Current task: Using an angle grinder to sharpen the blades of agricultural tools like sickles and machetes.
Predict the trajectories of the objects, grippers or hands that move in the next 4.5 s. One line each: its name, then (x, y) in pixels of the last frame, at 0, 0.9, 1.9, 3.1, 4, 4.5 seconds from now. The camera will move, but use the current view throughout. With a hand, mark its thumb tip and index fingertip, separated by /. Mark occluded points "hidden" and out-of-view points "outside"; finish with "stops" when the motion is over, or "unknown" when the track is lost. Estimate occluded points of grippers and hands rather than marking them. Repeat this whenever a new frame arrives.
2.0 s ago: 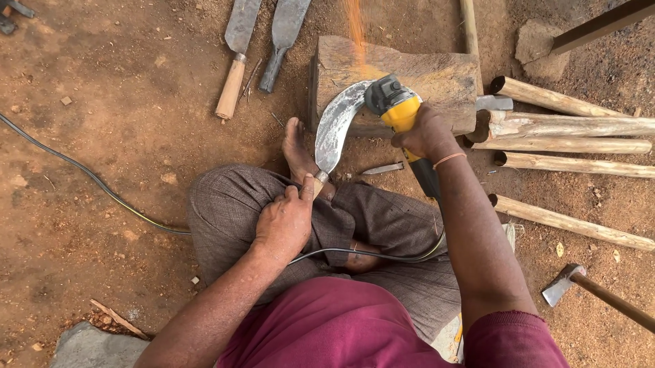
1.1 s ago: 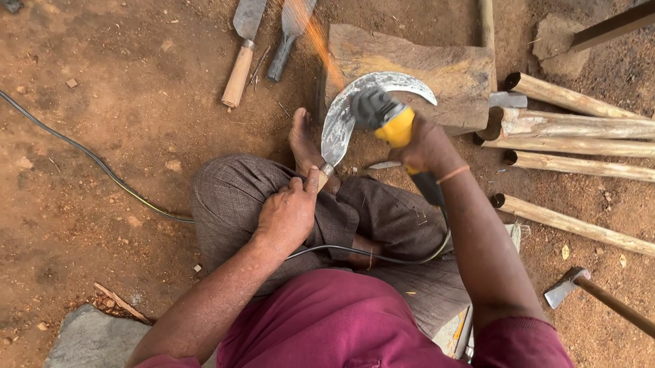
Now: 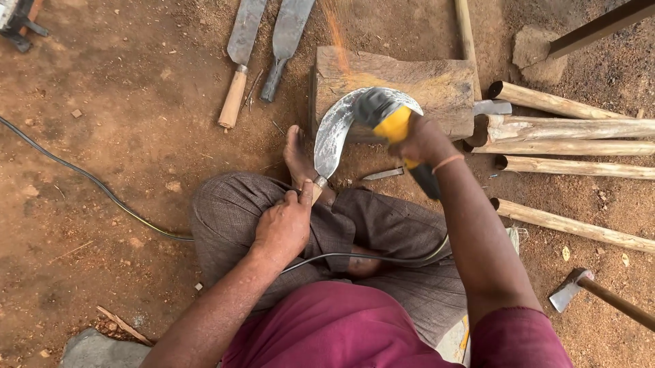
curved sickle with wooden handle: (331, 135) (331, 136) (334, 134) (336, 132) (342, 131) (393, 141)
yellow and black angle grinder: (399, 130) (418, 123) (407, 129) (433, 122) (482, 158) (495, 203)
left hand: (297, 213)/(301, 180) (298, 215)/(303, 181) (298, 216)/(303, 180) (300, 214)/(304, 179) (303, 215)/(308, 177) (340, 208)/(342, 172)
right hand: (390, 157)/(401, 133) (407, 146)/(414, 125) (399, 151)/(414, 128) (418, 145)/(428, 125) (462, 164)/(473, 152) (504, 201)/(496, 182)

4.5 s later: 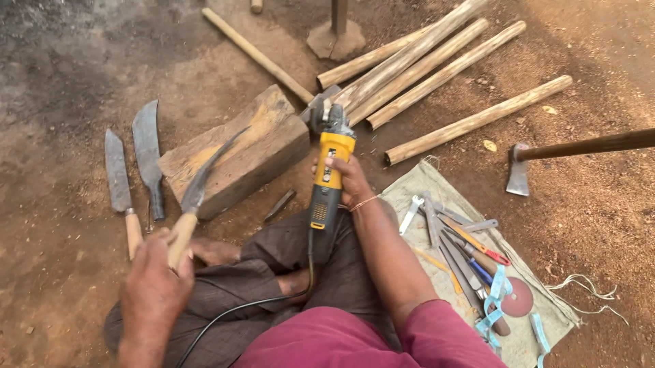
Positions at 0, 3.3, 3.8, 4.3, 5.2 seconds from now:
curved sickle with wooden handle: (195, 188) (151, 223) (138, 226) stops
yellow and black angle grinder: (332, 166) (236, 144) (244, 154) (242, 153) (244, 158)
left hand: (190, 262)/(170, 236) (30, 235)/(45, 229) (18, 230)/(33, 230) unknown
right hand: (328, 161)/(324, 151) (239, 161)/(235, 136) (245, 169)/(240, 142) (243, 171)/(239, 143) (247, 173)/(242, 148)

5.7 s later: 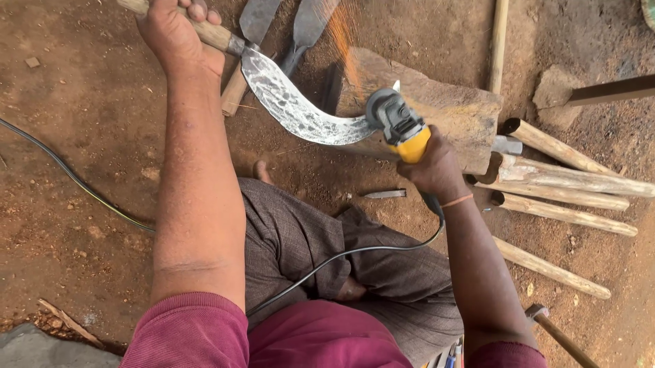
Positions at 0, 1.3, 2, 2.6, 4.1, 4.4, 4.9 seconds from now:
curved sickle with wooden handle: (288, 108) (291, 109) (288, 109) (289, 109) (329, 137) (393, 222) (320, 123)
yellow and black angle grinder: (413, 148) (418, 147) (402, 151) (404, 154) (486, 177) (492, 231) (436, 198)
left hand: outside outside outside outside (268, 53)/(239, 47) (423, 330)/(406, 329) (184, 59)/(192, 76)
right hand: (404, 161)/(424, 133) (402, 163)/(423, 136) (393, 165)/(410, 136) (394, 169)/(408, 135) (472, 174)/(479, 155) (497, 234)/(484, 205) (424, 198)/(430, 178)

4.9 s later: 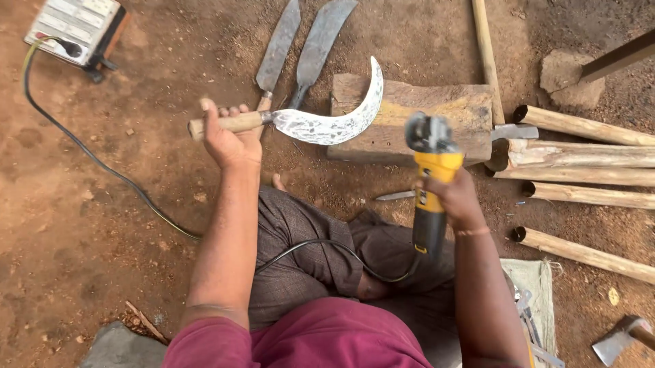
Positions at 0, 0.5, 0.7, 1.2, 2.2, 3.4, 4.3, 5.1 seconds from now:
yellow and black angle grinder: (434, 182) (403, 140) (406, 137) (397, 141) (395, 139) (392, 143) (381, 143) (379, 146)
left hand: (208, 97)/(216, 108) (216, 93)/(219, 109) (221, 95)/(218, 110) (222, 95)/(218, 108) (223, 97)/(218, 108) (225, 95)/(219, 107) stops
right hand: (421, 182)/(426, 165) (390, 150)/(407, 131) (391, 148)/(404, 129) (388, 153)/(404, 129) (387, 154)/(406, 129) (381, 158)/(401, 133) (371, 161)/(392, 134) (368, 163)/(385, 134)

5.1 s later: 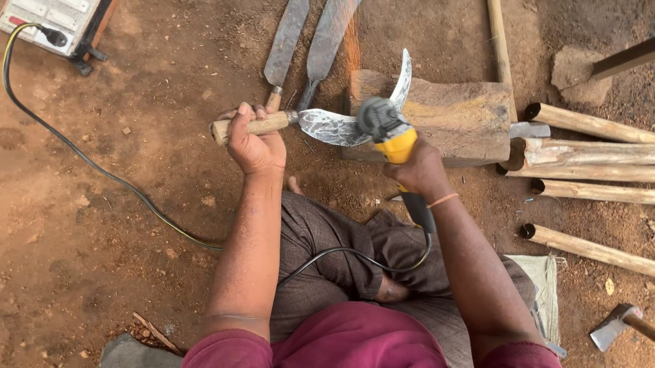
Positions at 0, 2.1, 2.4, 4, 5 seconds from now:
curved sickle with wooden handle: (334, 129) hidden (335, 149) (232, 117) (232, 117)
yellow and black angle grinder: (399, 151) (527, 233) (523, 234) hidden (514, 244)
broad machete with metal socket handle: (325, 44) (325, 44) (325, 44) (325, 44) (329, 58)
right hand: (388, 169)/(404, 138) (533, 232)/(523, 212) (537, 235)/(524, 212) (514, 187)/(491, 177) (519, 242)/(502, 227)

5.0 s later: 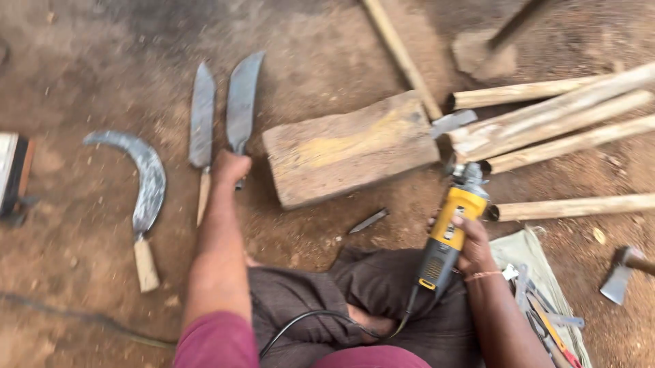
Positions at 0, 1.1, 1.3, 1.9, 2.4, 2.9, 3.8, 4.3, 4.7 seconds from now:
yellow and black angle grinder: (455, 223) (476, 231) (477, 241) (482, 234) (468, 238) (453, 233) (448, 227) stops
broad machete with metal socket handle: (241, 112) (317, 146) (308, 154) (334, 166) (342, 182) (344, 184) (345, 181) (350, 172) (352, 164)
left hand: (248, 162)/(242, 161) (340, 181)/(327, 145) (322, 180)/(316, 144) (353, 193)/(329, 154) (358, 209)/(356, 168) (361, 204)/(361, 166) (360, 202)/(356, 161) (365, 193)/(356, 161) (366, 178)/(355, 164)
right hand: (456, 219)/(442, 210) (483, 231)/(472, 210) (481, 238)/(467, 219) (483, 234)/(474, 215) (464, 231)/(462, 219) (445, 226)/(450, 218) (441, 220)/(449, 210) (439, 214)/(448, 205) (439, 212)/(445, 204)

